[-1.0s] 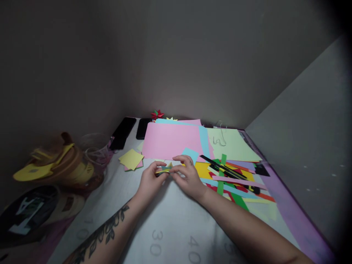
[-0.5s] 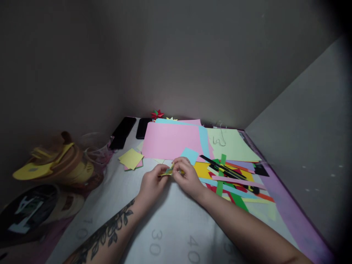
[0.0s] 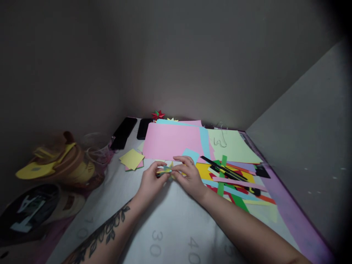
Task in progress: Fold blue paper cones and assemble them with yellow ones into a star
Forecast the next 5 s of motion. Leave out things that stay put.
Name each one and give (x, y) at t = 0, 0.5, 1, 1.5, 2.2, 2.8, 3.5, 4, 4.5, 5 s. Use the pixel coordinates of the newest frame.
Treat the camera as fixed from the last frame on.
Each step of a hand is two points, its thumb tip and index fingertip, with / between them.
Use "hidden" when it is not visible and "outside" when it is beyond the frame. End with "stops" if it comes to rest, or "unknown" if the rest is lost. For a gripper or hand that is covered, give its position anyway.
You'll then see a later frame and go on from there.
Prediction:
right hand: (174, 171)/(172, 171) (176, 172)/(173, 174) (175, 169)/(178, 158) (177, 168)/(178, 163) (175, 174)/(172, 172) (174, 175)/(170, 175) (176, 173)/(174, 176) (175, 171)/(172, 173) (173, 176)/(169, 175) (173, 178)/(167, 178)

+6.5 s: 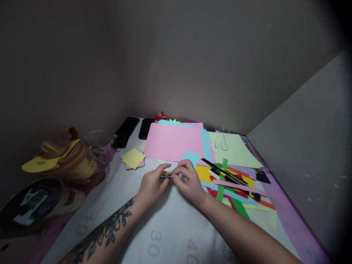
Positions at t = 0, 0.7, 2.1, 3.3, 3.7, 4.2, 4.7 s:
left hand: (167, 178)/(170, 165) (168, 177)/(168, 164) (171, 172)/(165, 160) (168, 177)/(172, 175) (169, 175)/(171, 175) (169, 176)/(169, 168) (166, 177)/(169, 168)
right hand: (175, 174)/(173, 177) (175, 175)/(171, 174) (175, 169)/(178, 161) (176, 175)/(171, 175) (177, 175)/(169, 174) (176, 175)/(169, 174) (175, 175)/(172, 175)

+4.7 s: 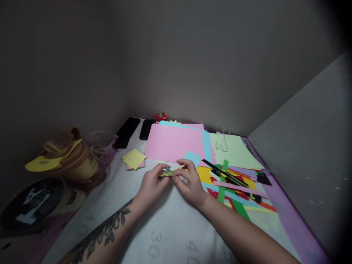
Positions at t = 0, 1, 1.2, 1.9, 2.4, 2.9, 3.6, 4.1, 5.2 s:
left hand: (167, 177)/(170, 169) (167, 179)/(169, 167) (169, 179)/(170, 168) (170, 170)/(166, 162) (175, 175)/(170, 171) (172, 176)/(171, 175) (170, 176)/(172, 175) (169, 177)/(171, 175) (166, 178)/(171, 176)
right hand: (176, 176)/(173, 176) (175, 176)/(171, 177) (175, 174)/(173, 177) (175, 172)/(180, 160) (179, 169)/(183, 164) (177, 176)/(176, 173) (177, 176)/(173, 174) (176, 176)/(173, 177) (177, 174)/(174, 178)

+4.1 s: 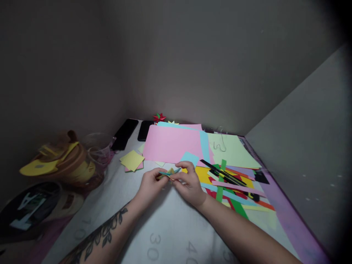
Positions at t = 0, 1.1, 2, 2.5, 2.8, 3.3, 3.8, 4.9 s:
left hand: (167, 178)/(170, 176) (164, 179)/(170, 177) (167, 180)/(172, 178) (166, 176)/(164, 176) (167, 179)/(167, 179) (167, 180)/(169, 180) (169, 178)/(166, 171) (166, 170)/(163, 174)
right hand: (174, 177)/(171, 178) (175, 175)/(172, 180) (176, 175)/(171, 177) (177, 178)/(169, 173) (175, 177)/(169, 175) (175, 177)/(171, 177) (174, 175)/(173, 173) (173, 172)/(176, 164)

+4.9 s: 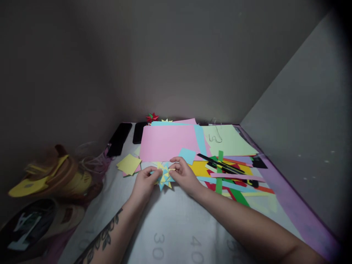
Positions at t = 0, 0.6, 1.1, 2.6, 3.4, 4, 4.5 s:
left hand: (163, 170)/(161, 175) (168, 174)/(166, 175) (166, 175)/(165, 176) (167, 173)/(161, 166) (167, 174)/(161, 165) (161, 169)/(157, 166) (165, 172)/(160, 167)
right hand: (169, 172)/(171, 163) (171, 171)/(173, 165) (172, 171)/(170, 171) (172, 168)/(177, 160) (171, 171)/(176, 161) (177, 165)/(176, 157) (169, 171)/(173, 161)

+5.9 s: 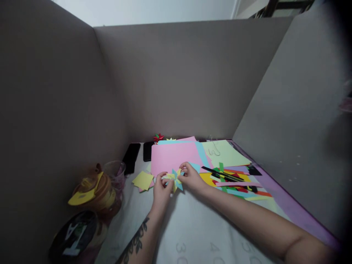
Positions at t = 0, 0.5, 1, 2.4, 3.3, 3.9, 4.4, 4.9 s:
small blue paper square: (195, 168) (195, 168) (195, 168) (193, 177) (147, 176) stops
stack of large pink and blue sheets: (177, 157) (177, 157) (175, 162) (182, 155) (182, 155) (182, 158) (190, 113) hidden
right hand: (180, 177)/(180, 169) (179, 150)/(178, 145) (183, 153)/(181, 148) (195, 176)/(187, 163) (161, 159)/(160, 155) (183, 147)/(182, 144) (204, 115)/(206, 116) unknown

